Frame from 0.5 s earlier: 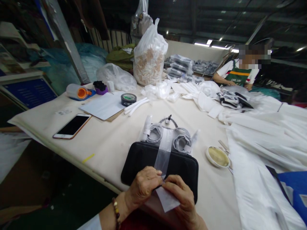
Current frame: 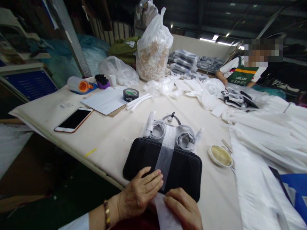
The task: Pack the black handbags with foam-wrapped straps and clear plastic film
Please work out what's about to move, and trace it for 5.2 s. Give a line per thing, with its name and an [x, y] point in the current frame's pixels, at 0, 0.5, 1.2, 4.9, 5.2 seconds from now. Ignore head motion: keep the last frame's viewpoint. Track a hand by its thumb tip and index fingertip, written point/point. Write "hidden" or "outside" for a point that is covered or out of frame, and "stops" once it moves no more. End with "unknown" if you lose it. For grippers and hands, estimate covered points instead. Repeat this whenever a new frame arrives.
wide white foam strip: [164, 166] [163, 165] [164, 159] hidden [167, 150]
left hand: [153, 192]/[164, 184] [154, 197]/[162, 185] [152, 186]/[155, 167] unknown

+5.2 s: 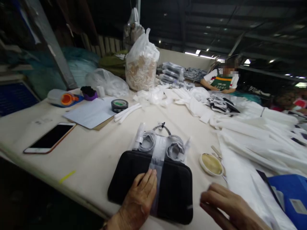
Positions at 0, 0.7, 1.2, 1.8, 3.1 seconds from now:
right hand: [194, 200]/[194, 208] [162, 161]/[166, 167] [160, 168]/[163, 172] [160, 164]/[161, 166] [159, 160]/[162, 157]

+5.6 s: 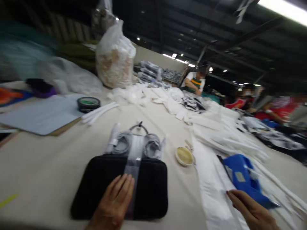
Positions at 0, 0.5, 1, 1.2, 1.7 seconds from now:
left hand: [123, 200]/[135, 183] [121, 204]/[133, 184] [119, 202]/[129, 186] [126, 201]/[132, 187] [127, 202]/[133, 187]
right hand: [227, 196]/[225, 196] [130, 171]/[134, 174] [130, 166]/[132, 169] [130, 165]/[133, 166] [132, 164]/[131, 160]

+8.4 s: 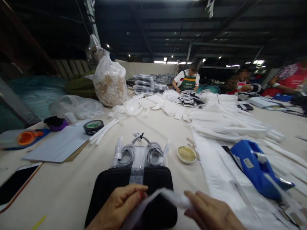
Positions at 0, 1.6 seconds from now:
narrow white foam strip: [158, 194] [176, 163]
left hand: [143, 196]/[151, 196] [170, 173]/[175, 174]

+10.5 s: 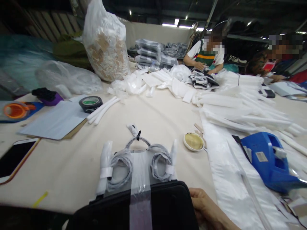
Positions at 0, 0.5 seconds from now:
black handbag with wrapped straps: [137, 204] [127, 165]
wide white foam strip: [141, 198] [141, 169]
right hand: [180, 198]/[182, 205] [169, 179]/[153, 182]

